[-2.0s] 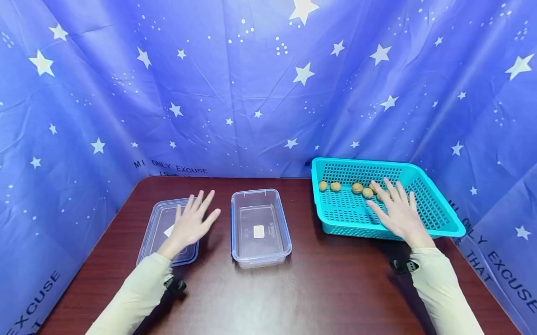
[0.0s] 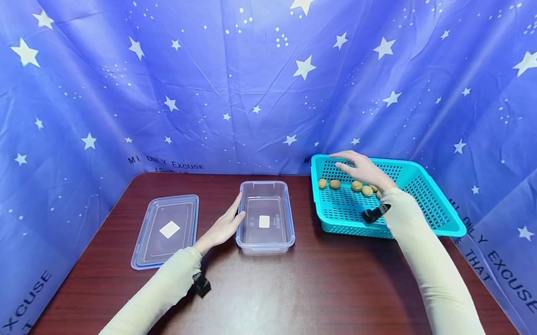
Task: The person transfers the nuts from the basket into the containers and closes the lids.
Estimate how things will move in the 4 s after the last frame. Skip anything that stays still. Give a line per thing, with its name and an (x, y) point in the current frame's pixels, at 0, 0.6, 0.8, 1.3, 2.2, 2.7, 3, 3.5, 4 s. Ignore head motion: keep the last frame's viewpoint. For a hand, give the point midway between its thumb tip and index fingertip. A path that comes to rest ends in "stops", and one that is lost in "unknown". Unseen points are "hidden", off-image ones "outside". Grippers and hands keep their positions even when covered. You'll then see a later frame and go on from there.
walnut: (322, 183) (322, 183) (322, 183) (322, 189) (327, 175) (326, 174) (322, 174) (307, 174) (290, 178)
right hand: (338, 161) (326, 179) (328, 182) (327, 188) (331, 175) (330, 171) (327, 171) (311, 172) (293, 176)

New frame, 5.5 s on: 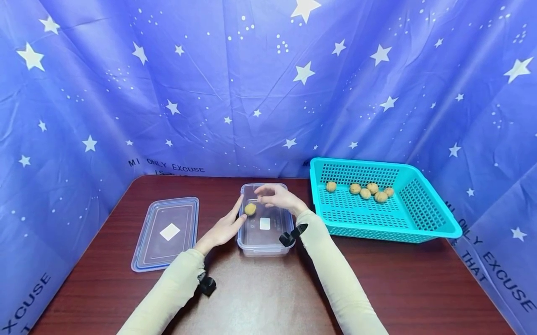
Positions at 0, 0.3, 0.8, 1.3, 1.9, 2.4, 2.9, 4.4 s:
right hand: (259, 198) (260, 200) (273, 209) (298, 208) (327, 199) (344, 193) (356, 188) unknown

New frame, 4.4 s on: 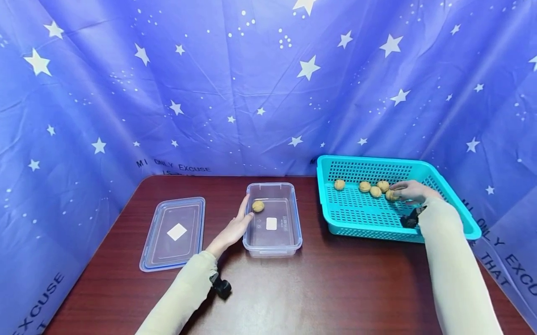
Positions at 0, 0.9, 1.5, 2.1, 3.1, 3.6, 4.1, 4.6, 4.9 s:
walnut: hidden (384, 193) (372, 181) (355, 179) (318, 186) (291, 199) (276, 213) (269, 214) (266, 218)

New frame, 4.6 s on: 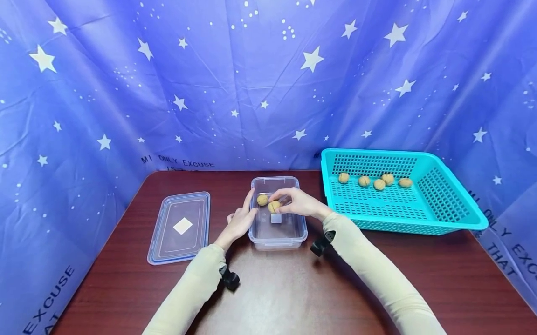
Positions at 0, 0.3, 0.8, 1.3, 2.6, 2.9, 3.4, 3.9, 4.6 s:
walnut: (274, 207) (271, 210) (270, 224) stops
right hand: (276, 207) (272, 212) (269, 217) (285, 212) (368, 190) (378, 181) (382, 170) (386, 165) (384, 172)

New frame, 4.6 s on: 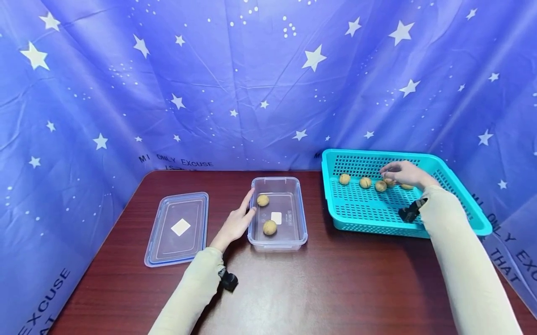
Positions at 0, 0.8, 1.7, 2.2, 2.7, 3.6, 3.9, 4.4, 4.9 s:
walnut: (381, 186) (377, 186) (367, 187) (362, 182) (360, 182) (351, 187) (343, 192) (330, 196) (316, 203)
right hand: (387, 174) (385, 186) (372, 187) (368, 180) (365, 178) (355, 185) (346, 190) (335, 196) (321, 202)

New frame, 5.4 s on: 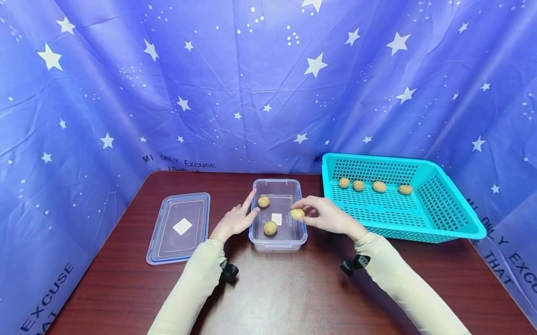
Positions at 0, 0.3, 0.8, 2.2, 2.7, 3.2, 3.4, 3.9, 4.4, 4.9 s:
walnut: (297, 214) (294, 236) stops
left hand: (259, 199) (261, 197) (263, 197) (265, 205) (263, 204) (261, 204) (262, 203) (264, 219) stops
right hand: (299, 216) (293, 223) (303, 211) (353, 173) (355, 172) (348, 177) (346, 180) (345, 182) (345, 183) (347, 186)

